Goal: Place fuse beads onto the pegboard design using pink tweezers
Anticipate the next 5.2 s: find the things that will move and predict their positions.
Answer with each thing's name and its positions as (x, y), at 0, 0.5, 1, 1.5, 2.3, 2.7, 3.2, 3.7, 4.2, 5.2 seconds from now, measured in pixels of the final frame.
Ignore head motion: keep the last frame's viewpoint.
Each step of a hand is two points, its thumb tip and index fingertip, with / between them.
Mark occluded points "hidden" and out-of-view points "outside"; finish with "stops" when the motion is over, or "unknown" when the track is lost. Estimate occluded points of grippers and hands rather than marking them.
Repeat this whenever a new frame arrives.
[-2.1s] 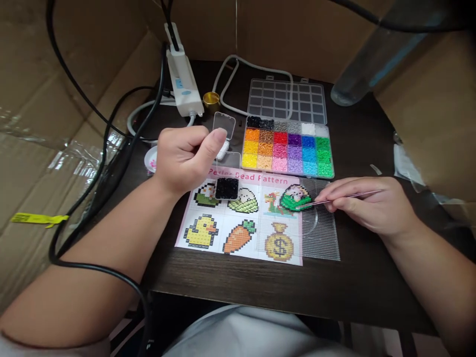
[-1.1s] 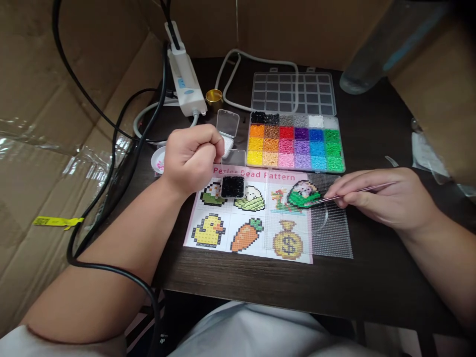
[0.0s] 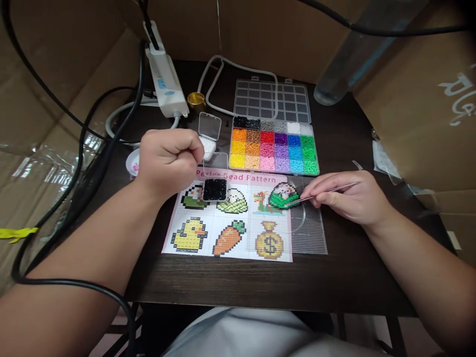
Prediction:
pink tweezers: (324, 192) (326, 193) (323, 193) (324, 194) (346, 163) (352, 155) (354, 150) (355, 147) (356, 151) (341, 154)
right hand: (308, 199)/(306, 199) (307, 199)/(307, 200) (305, 201)/(307, 200) (305, 201)/(307, 201) (348, 153)/(344, 160) (361, 149)/(358, 153) (358, 152)/(355, 150) (352, 146)/(360, 148) (339, 149)/(340, 152) (317, 152)/(313, 152)

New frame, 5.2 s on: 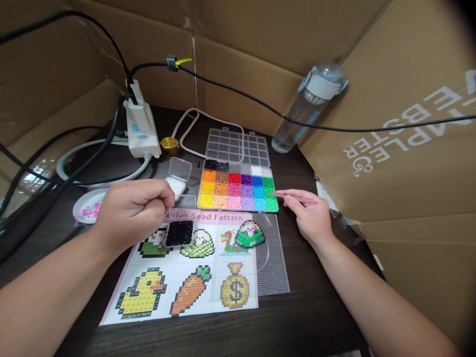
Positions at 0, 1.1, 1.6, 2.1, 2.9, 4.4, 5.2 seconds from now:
pink tweezers: (296, 196) (300, 196) (285, 230) (291, 231) (289, 233) (284, 233) (282, 233)
left hand: (160, 205)/(165, 215) (158, 201)/(166, 214) (156, 203)/(165, 214) (164, 207)/(165, 218) (164, 197)/(169, 208) (160, 202)/(172, 206) (155, 201)/(173, 206)
right hand: (278, 194)/(276, 194) (283, 194)/(283, 195) (275, 235)/(276, 235) (277, 238)/(278, 236) (277, 240)/(279, 238) (270, 240)/(270, 242) (272, 238)/(272, 240)

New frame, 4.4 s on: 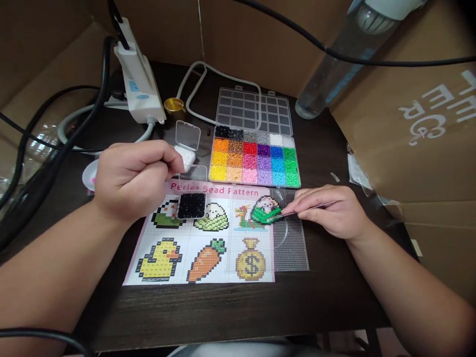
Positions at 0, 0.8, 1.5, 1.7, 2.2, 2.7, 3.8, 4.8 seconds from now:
pink tweezers: (305, 209) (303, 209) (328, 180) (328, 178) (328, 173) (327, 170) (325, 170) (322, 170)
right hand: (288, 216)/(287, 218) (291, 214)/(291, 216) (319, 179)/(320, 174) (314, 175)/(317, 172) (314, 172)/(321, 170) (311, 167)/(318, 168) (306, 164)/(306, 165) (300, 167)/(299, 166)

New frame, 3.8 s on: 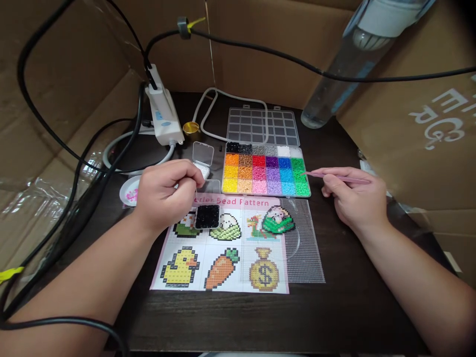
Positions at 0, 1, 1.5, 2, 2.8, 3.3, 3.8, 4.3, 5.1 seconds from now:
pink tweezers: (336, 178) (334, 178) (337, 178) (343, 194) (321, 216) stops
right hand: (316, 173)/(316, 174) (310, 175)/(309, 174) (316, 175)/(315, 175) (319, 195)/(316, 196) (302, 223)/(306, 223) stops

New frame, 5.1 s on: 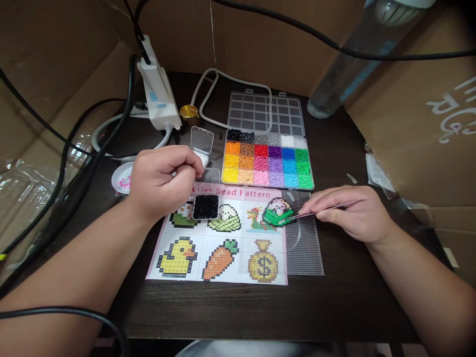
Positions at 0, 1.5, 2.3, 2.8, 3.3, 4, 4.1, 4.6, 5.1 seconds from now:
pink tweezers: (324, 210) (331, 199) (325, 207) stops
right hand: (304, 216)/(307, 216) (312, 204)/(314, 203) (304, 214)/(308, 214) (305, 214)/(309, 213) (308, 213)/(311, 211) (305, 214)/(308, 213) stops

